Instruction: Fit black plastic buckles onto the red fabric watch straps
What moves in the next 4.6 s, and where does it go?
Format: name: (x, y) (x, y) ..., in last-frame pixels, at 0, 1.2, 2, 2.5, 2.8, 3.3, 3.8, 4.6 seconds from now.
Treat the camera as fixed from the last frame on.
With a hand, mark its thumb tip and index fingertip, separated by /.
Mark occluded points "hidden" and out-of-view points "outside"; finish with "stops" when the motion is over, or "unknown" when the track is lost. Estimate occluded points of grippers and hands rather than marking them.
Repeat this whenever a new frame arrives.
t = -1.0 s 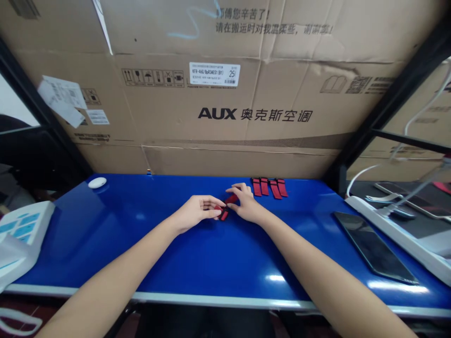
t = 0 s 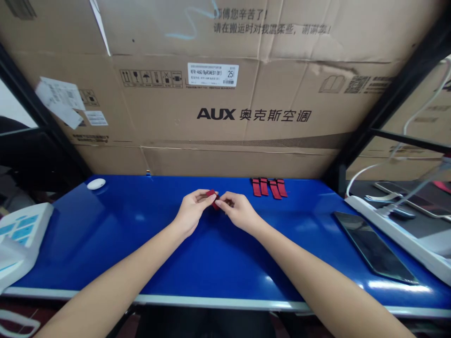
left hand: (216, 196)/(214, 192) (214, 193)/(215, 195) (215, 193)/(212, 198) (201, 196)/(197, 204) (208, 210)/(214, 208) (212, 211)/(206, 194) stops
right hand: (216, 200)/(218, 206) (215, 201)/(215, 205) (212, 205)/(210, 196) (225, 204)/(221, 189) (229, 202)/(229, 192) (215, 214)/(222, 193) unknown

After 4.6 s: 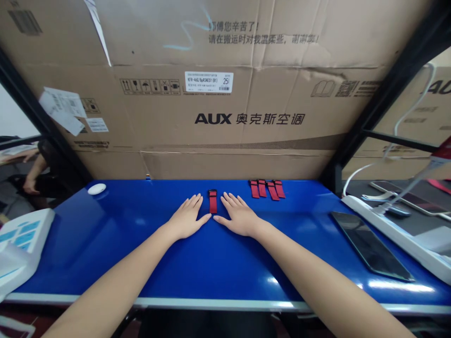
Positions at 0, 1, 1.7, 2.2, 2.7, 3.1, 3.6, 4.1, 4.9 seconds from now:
red fabric watch strap: (213, 203) (213, 203) (217, 214) (217, 210) (220, 209) (221, 196) (214, 217) (183, 200) (183, 200)
red fabric watch strap: (254, 190) (254, 190) (254, 190) (254, 190) (254, 190) (254, 190) (254, 190) (251, 189) (215, 220)
black plastic buckle: hidden hidden hidden hidden hidden hidden (207, 211) (191, 208) (169, 205)
left hand: (211, 215)/(204, 198) (213, 215)/(215, 207) (222, 220)/(222, 211) (219, 217)/(220, 208) (220, 219)/(220, 212) (223, 214)/(225, 213) (212, 202)/(211, 213) (184, 202)/(179, 199) (222, 226)/(219, 218)
right hand: (214, 216)/(221, 196) (219, 211)/(222, 188) (223, 213)/(226, 211) (224, 207)/(231, 211) (232, 206)/(235, 208) (224, 204)/(224, 206) (220, 198)/(221, 203) (236, 204)/(237, 197) (225, 219)/(221, 215)

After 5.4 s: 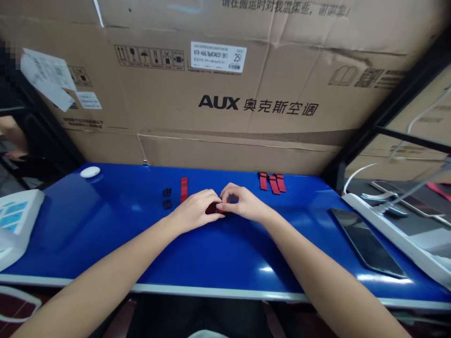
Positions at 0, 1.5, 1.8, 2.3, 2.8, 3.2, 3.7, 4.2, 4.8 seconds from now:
red fabric watch strap: (215, 207) (228, 205) (202, 184) stops
red fabric watch strap: (263, 181) (263, 181) (263, 181) (253, 182) (231, 195) (220, 201) stops
left hand: (224, 216)/(224, 207) (204, 202)/(202, 202) (208, 198)/(208, 194) (213, 206)/(217, 199) (207, 201)/(212, 196) (220, 208)/(223, 193) (224, 214)/(224, 205) stops
right hand: (222, 206)/(227, 207) (233, 183)/(238, 184) (224, 197)/(222, 194) (246, 201)/(238, 193) (239, 197)/(236, 191) (224, 209)/(228, 197) (222, 211)/(225, 201) (223, 206)/(225, 204) (221, 202)/(224, 205)

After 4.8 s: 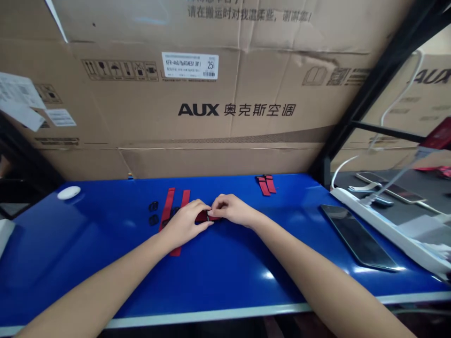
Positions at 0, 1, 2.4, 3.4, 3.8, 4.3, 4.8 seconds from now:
red fabric watch strap: (167, 209) (167, 209) (167, 209) (167, 209) (167, 209) (170, 195) (163, 207)
red fabric watch strap: (185, 200) (185, 200) (185, 200) (185, 200) (173, 226) (177, 195) (170, 207)
red fabric watch strap: (206, 216) (202, 219) (210, 214) (197, 226) (189, 225) (181, 198) (178, 206)
red fabric watch strap: (264, 186) (264, 186) (264, 186) (264, 186) (262, 185) (229, 204) (207, 217)
left hand: (212, 223)/(214, 214) (208, 225)/(210, 216) (203, 224)/(202, 221) (195, 207)/(200, 208) (172, 207)/(176, 203) (183, 210)/(187, 196) (215, 226)/(213, 212)
right hand: (209, 215)/(213, 216) (210, 221)/(216, 223) (222, 208)/(226, 211) (206, 202)/(204, 198) (244, 196)/(255, 191) (241, 204)/(230, 194) (214, 223)/(215, 212)

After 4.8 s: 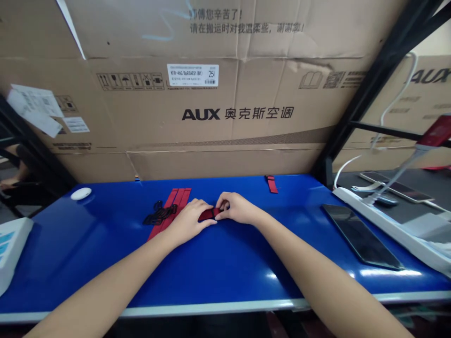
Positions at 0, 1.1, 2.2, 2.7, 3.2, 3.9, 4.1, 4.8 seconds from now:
red fabric watch strap: (210, 214) (214, 198) (183, 225) (192, 194) (188, 199) stops
red fabric watch strap: (271, 184) (271, 184) (270, 181) (223, 202) (211, 212) (211, 217) (209, 215) (211, 212)
left hand: (217, 222)/(216, 210) (216, 217)/(216, 203) (193, 208)/(195, 201) (200, 208)/(201, 201) (212, 219)/(211, 206) (220, 229)/(219, 214) (217, 222)/(216, 213) (214, 218)/(214, 210)
right hand: (216, 220)/(218, 210) (218, 201)/(219, 202) (255, 195)/(257, 190) (238, 200)/(231, 191) (219, 216)/(222, 207) (217, 223)/(219, 213) (219, 219)/(219, 212) (215, 211)/(221, 212)

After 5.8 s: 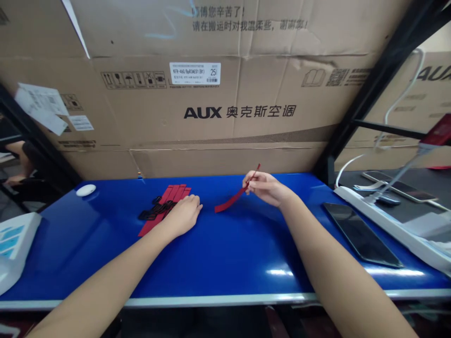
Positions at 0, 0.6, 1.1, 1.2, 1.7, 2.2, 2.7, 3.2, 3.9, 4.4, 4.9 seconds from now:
red fabric watch strap: (238, 195) (241, 200) (238, 203) (237, 203) (231, 204) (232, 200) (235, 205) (234, 204) (222, 207) stops
black plastic buckle: hidden (197, 201) (206, 201) (209, 204) (212, 207) hidden hidden hidden hidden hidden hidden
black plastic buckle: hidden hidden hidden hidden hidden (186, 208) (204, 201) (208, 203) (212, 207) (214, 207) (213, 203)
left hand: (203, 205)/(200, 211) (205, 204)/(203, 200) (208, 200)/(209, 194) (210, 203)/(211, 195) (214, 208)/(205, 201) (191, 214)/(187, 207) (207, 200)/(203, 197) (208, 202)/(205, 199) (217, 209)/(211, 206) stops
right hand: (249, 183)/(247, 180) (228, 209)/(227, 203) (220, 201)/(222, 204) (219, 201)/(221, 204) (212, 206)/(211, 204) (221, 192)/(224, 194) (216, 203)/(218, 200) (216, 202)/(218, 200) (222, 203)/(225, 205) (218, 209)/(221, 210) (220, 196)/(220, 195)

